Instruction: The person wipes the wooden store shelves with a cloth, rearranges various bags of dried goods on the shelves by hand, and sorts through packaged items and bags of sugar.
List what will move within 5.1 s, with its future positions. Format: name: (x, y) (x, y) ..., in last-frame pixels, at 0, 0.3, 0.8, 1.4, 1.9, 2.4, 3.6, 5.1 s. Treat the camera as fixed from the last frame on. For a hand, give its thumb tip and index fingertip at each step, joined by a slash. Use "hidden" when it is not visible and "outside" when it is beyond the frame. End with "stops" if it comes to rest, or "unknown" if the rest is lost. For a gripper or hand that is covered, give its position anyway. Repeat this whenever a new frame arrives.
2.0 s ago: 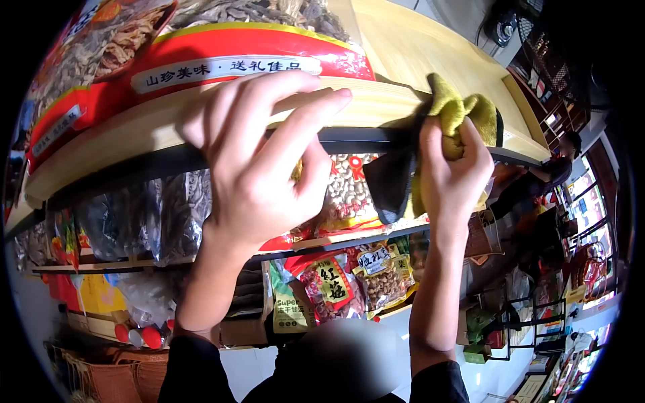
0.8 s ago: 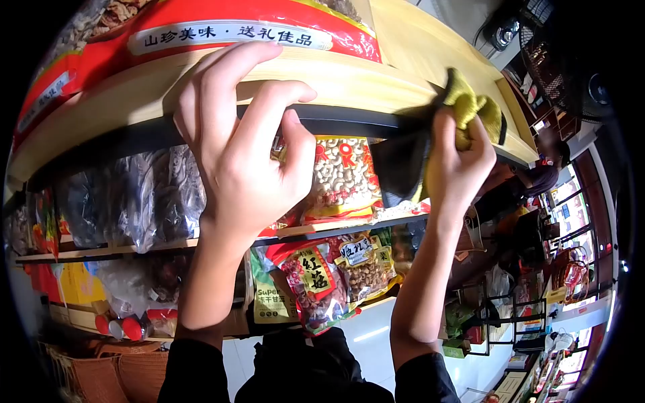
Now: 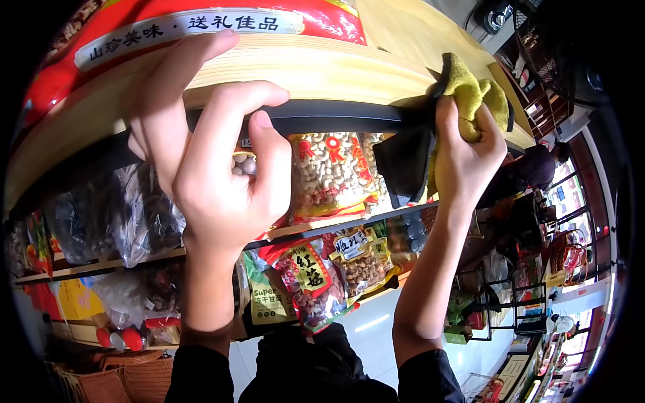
yellow and gray cleaning cloth: (456, 116) (461, 118) (453, 110) (453, 111) (451, 177) (461, 232) (516, 137) (514, 148)
left hand: (247, 114)/(273, 93) (256, 101)/(268, 82) (247, 110)/(268, 82) (253, 110)/(269, 85) (248, 114)/(269, 87) (381, 96)/(383, 71) (485, 111)/(491, 106) (495, 110)/(493, 106)
right hand: (446, 95)/(447, 111) (449, 95)/(457, 94) (441, 93)/(449, 91) (440, 97)/(446, 89) (441, 177)/(448, 179) (469, 227)/(468, 228) (512, 132)/(515, 134) (518, 145)/(522, 140)

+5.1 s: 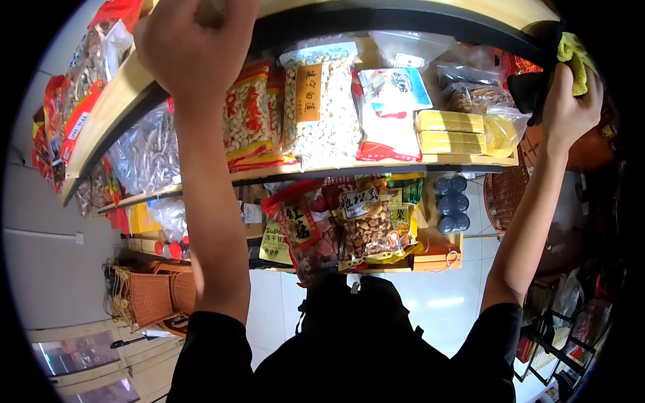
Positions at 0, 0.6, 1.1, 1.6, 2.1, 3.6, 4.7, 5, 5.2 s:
yellow and gray cleaning cloth: (559, 65) (520, 76) (538, 57) outside (517, 37) (412, 91) outside outside outside
left hand: outside outside outside outside outside outside (132, 57)/(132, 49) (123, 88)/(116, 76) (120, 89)/(111, 76)

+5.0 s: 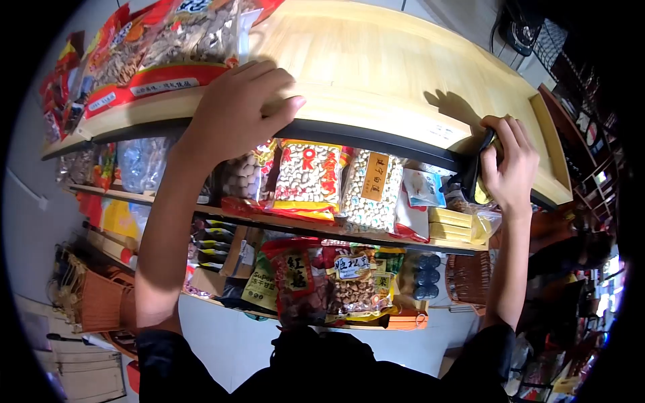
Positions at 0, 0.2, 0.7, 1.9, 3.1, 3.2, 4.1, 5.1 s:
yellow and gray cleaning cloth: (478, 166) (478, 161) (493, 166) (502, 168) (513, 140) (513, 146) (502, 165) (408, 305)
left hand: (294, 103)/(284, 81) (287, 100)/(288, 80) (290, 98)/(294, 75) (281, 92)/(287, 82) (284, 95)/(280, 94) (282, 94)/(283, 92) (283, 97)/(287, 83) (295, 99)/(292, 98)
right hand: (494, 143)/(491, 124) (488, 137)/(485, 118) (476, 127)/(474, 124) (491, 134)/(489, 130) (509, 110)/(500, 102) (512, 105)/(503, 97) (537, 117)/(532, 107) (416, 301)/(428, 299)

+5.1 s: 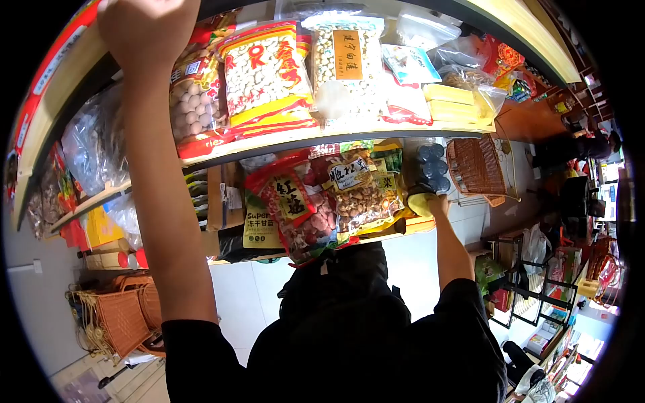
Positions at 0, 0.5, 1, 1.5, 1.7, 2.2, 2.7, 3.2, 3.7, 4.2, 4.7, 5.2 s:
bag of Agaricus blazei mushrooms: (361, 189) (361, 189) (361, 189) (361, 189) (357, 186) (361, 191) (369, 204) (376, 222) (374, 253) (342, 262) (207, 225) (196, 199)
left hand: outside outside (166, 5)/outside (343, 223)/(337, 209) (352, 225)/(342, 209) (349, 206)/(345, 210) (368, 232)/(349, 216) (381, 253)/(359, 228) (380, 296)/(355, 273) (346, 334)/(315, 302) (228, 341)/(177, 290) (215, 338)/(167, 289)
right hand: (428, 198)/(441, 194) (420, 201)/(426, 203) (411, 212)/(415, 203) (380, 204)/(386, 190) (380, 203)/(384, 199) (385, 200)/(391, 201) (399, 226)/(408, 224) (411, 240)/(419, 221) (419, 280)/(425, 263) (388, 327)/(415, 280) (296, 328)/(310, 311) (294, 307)/(317, 284)

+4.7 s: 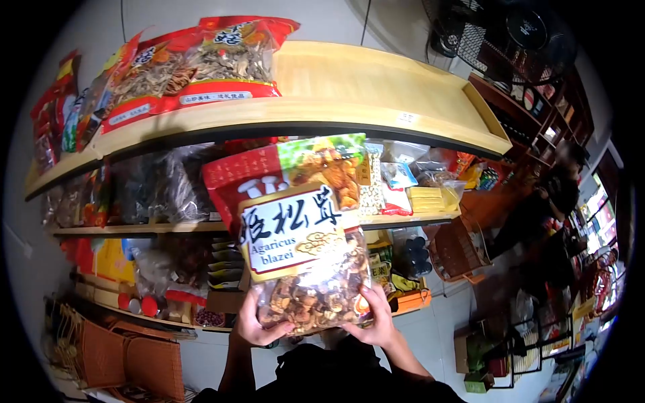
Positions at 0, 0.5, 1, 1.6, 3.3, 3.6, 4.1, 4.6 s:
bag of Agaricus blazei mushrooms: (300, 240) (290, 225) (335, 135) (345, 61) hidden hidden hidden hidden
left hand: (292, 327)/(269, 276) (291, 313)/(273, 266) (311, 238)/(284, 170) (340, 70)/(311, 50) (280, 163)/(281, 154) (288, 252)/(289, 251) (295, 313)/(290, 311) (298, 325)/(293, 322)
right hand: (338, 325)/(359, 288) (338, 308)/(363, 270) (366, 238)/(401, 202) (379, 111)/(407, 71) (352, 86)/(350, 80) (352, 91)/(351, 82) (348, 92)/(350, 78) (350, 82)/(359, 65)

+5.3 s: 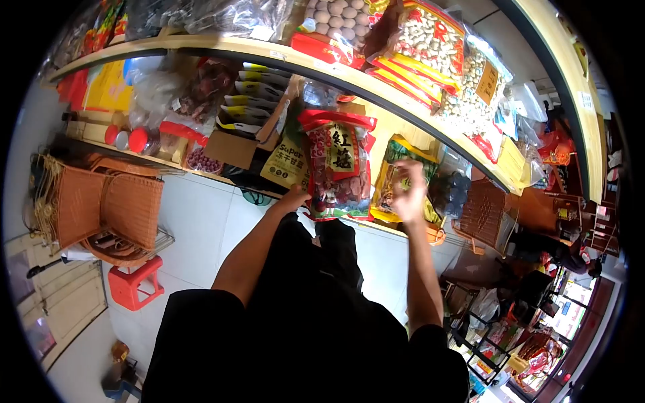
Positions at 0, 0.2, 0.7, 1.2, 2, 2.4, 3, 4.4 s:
red bags of dried red mushrooms: (339, 163) (341, 164) (344, 162) (343, 162) (351, 162) (348, 166) (368, 179) (561, 296)
left hand: (310, 195)/(300, 188) (318, 187)/(305, 183) (331, 192)/(319, 176) (335, 191)/(324, 174) (330, 191)/(320, 172) (328, 189)/(318, 168) (336, 185)/(333, 170) (420, 261)/(401, 215)
right hand: (401, 179)/(403, 166) (368, 206)/(378, 193) (367, 199)/(371, 198) (367, 197)/(371, 199) (360, 200)/(366, 203) (360, 200)/(358, 205) (369, 219)/(374, 220) (495, 318)/(521, 288)

